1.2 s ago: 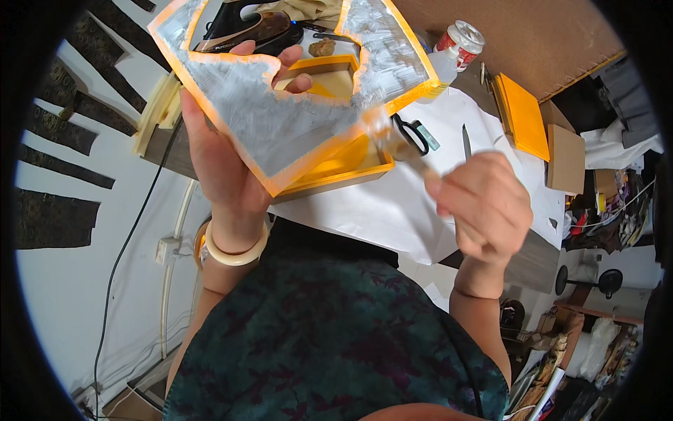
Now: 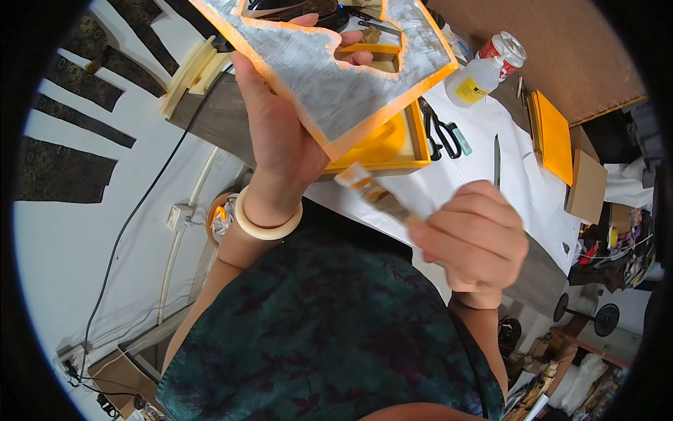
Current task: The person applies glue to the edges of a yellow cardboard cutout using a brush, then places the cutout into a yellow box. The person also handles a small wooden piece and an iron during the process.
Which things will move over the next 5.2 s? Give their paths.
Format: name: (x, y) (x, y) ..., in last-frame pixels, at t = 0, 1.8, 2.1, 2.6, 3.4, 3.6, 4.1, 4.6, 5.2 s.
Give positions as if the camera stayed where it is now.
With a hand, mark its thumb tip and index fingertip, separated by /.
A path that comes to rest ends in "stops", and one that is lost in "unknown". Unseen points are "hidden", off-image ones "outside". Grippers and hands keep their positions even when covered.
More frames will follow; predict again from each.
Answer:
yellow cardboard cutout: (321, 65) (427, 58) (436, 61) (352, 19) (353, 6) (349, 1) (338, 6) (311, 11) (306, 18)
wooden-handled glue brush: (391, 205) (544, 109) (543, 119) (539, 60) (544, 50) (555, 46) (461, 120) (436, 152) (418, 172)
left hand: (230, 59)/(313, 17) (252, 57)/(373, 21) (281, 47)/(374, 27) (211, 53)/(290, 14) (217, 43)/(283, 4) (212, 50)/(285, 1) (183, 85)/outside (166, 137)/outside (168, 147)/(280, 3)
right hand: (415, 224)/(421, 218) (525, 104)/(490, 60) (522, 115)/(487, 72) (551, 65)/(554, 70) (551, 46)/(550, 52) (574, 57)/(571, 59) (482, 141)/(496, 139) (433, 184)/(472, 182) (421, 200)/(462, 189)

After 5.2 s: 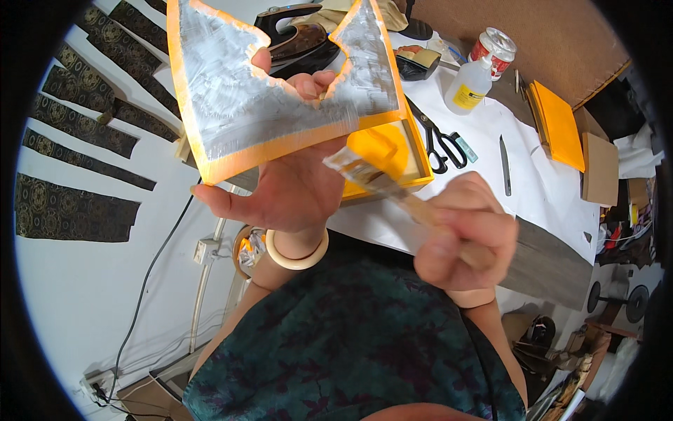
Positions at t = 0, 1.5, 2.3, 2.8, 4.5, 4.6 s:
yellow cardboard cutout: (284, 68) (294, 67) (301, 66) (309, 63) stops
wooden-handled glue brush: (402, 197) (473, 136) (441, 163) (483, 150) (458, 155) (456, 175)
left hand: (185, 197)/(260, 56) (176, 171)/(251, 54) (173, 161)/(250, 50) (171, 160)/(254, 48) (182, 149)/(256, 62) (181, 147)/(254, 62)
right hand: (411, 221)/(442, 208) (528, 135)/(513, 131) (444, 219)/(466, 186) (549, 165)/(527, 148) (492, 192)/(490, 169) (494, 199)/(492, 180)

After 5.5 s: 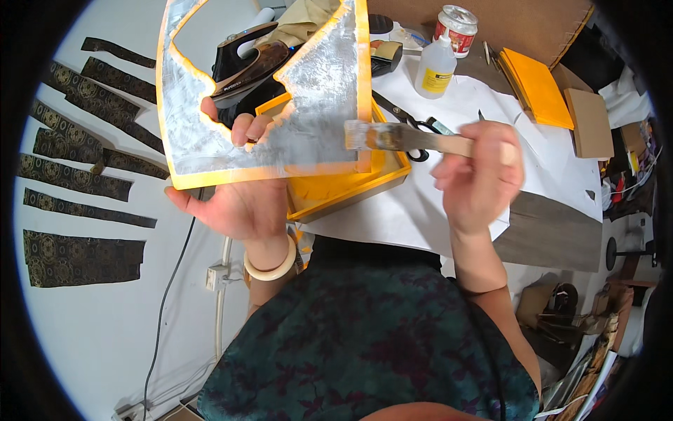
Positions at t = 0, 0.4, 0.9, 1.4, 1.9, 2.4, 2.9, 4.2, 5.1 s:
yellow cardboard cutout: (264, 84) (257, 83) (269, 71) (269, 72) (282, 75) (256, 82) (261, 75) (340, 73) (253, 87)
wooden-handled glue brush: (429, 142) (457, 158) (443, 65) (403, 115) (489, 60) (512, 64) (431, 40) (391, 49) (391, 49)
left hand: (165, 193)/(207, 101) (166, 189)/(205, 101) (171, 185)/(194, 115) (171, 194)/(200, 118) (176, 191)/(213, 117) (167, 202)/(206, 121) (245, 244)/(254, 121) (228, 165)/(216, 158) (212, 236)/(213, 240)
right hand: (496, 127)/(470, 128) (521, 155)/(494, 151) (519, 53)/(489, 47) (408, 162)/(416, 141) (529, 94)/(514, 63) (540, 85)/(523, 68) (445, 44)/(443, 37) (422, 126)/(403, 89) (322, 141)/(301, 112)

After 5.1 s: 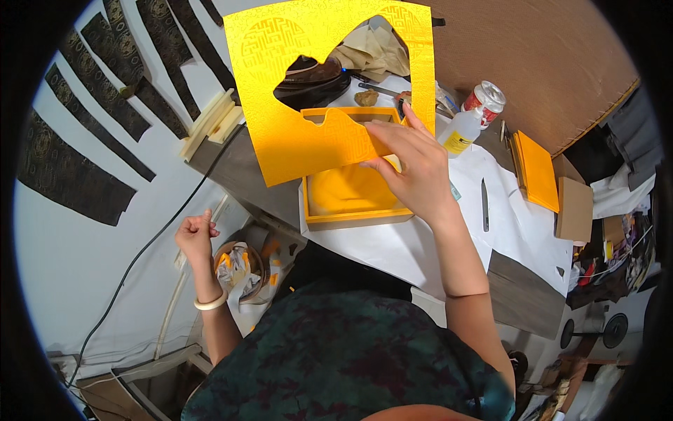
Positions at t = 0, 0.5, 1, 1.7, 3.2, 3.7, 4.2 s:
yellow cardboard cutout: (336, 89) (320, 92) (318, 102) (339, 106) (333, 99) (332, 100) (344, 111)
left hand: (207, 213)/(206, 218) (208, 227)/(205, 225) (198, 225)/(198, 218) (198, 229)/(192, 225) (206, 226)/(203, 235) (279, 103)/(232, 80) (297, 58)/(294, 30)
right hand: (372, 159)/(370, 128) (351, 156)/(352, 125) (350, 158)/(353, 126) (357, 156)/(363, 126) (337, 172)/(348, 142) (337, 175)/(338, 149) (423, 158)/(417, 124)

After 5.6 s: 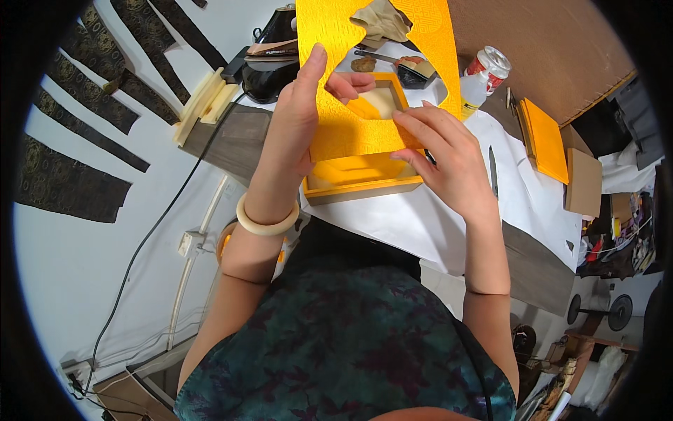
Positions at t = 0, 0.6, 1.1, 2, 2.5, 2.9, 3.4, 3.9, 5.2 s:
yellow cardboard cutout: (376, 74) (387, 75) (395, 75) (406, 90) (444, 119) (442, 135) (432, 123) (419, 114) (374, 106)
left hand: (316, 53)/(356, 99) (343, 44)/(359, 96) (345, 49)/(361, 98) (313, 58)/(338, 105) (361, 74)/(373, 130) (369, 84)/(384, 145) (347, 74)/(374, 118) (341, 70)/(365, 102) (308, 107)/(322, 145)
right hand: (402, 155)/(400, 117) (381, 167)/(374, 118) (480, 143)/(475, 151) (555, 280)/(552, 278) (515, 213)/(533, 189) (469, 190)/(487, 174) (585, 246)/(564, 248) (551, 316)/(551, 320) (577, 283)/(569, 285)

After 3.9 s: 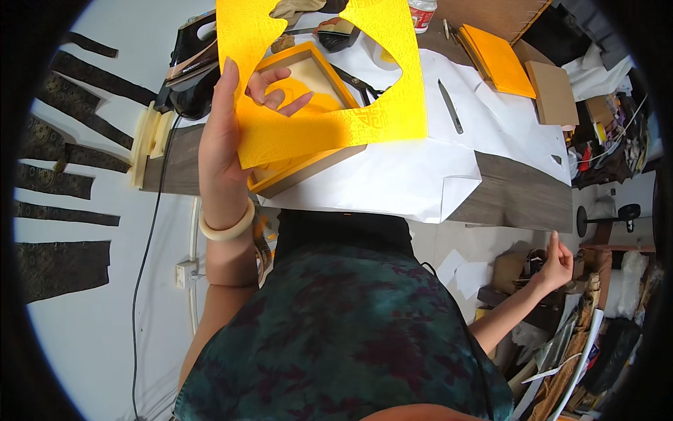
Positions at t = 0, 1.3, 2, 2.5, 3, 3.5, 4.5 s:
yellow cardboard cutout: (324, 72) (288, 85) (274, 104) (293, 103) (287, 106) (290, 110) (291, 120)
left hand: (226, 64)/(263, 83) (217, 111)/(243, 140) (202, 127)/(245, 140) (186, 157)/(201, 146) (230, 156)/(232, 145) (267, 165)/(270, 142) (273, 150)/(258, 128)
right hand: (556, 236)/(557, 241) (573, 196)/(566, 200) (331, 160)/(308, 132) (353, 140)/(330, 115) (338, 136)/(318, 118) (340, 143)/(321, 125) (327, 104)/(309, 78)

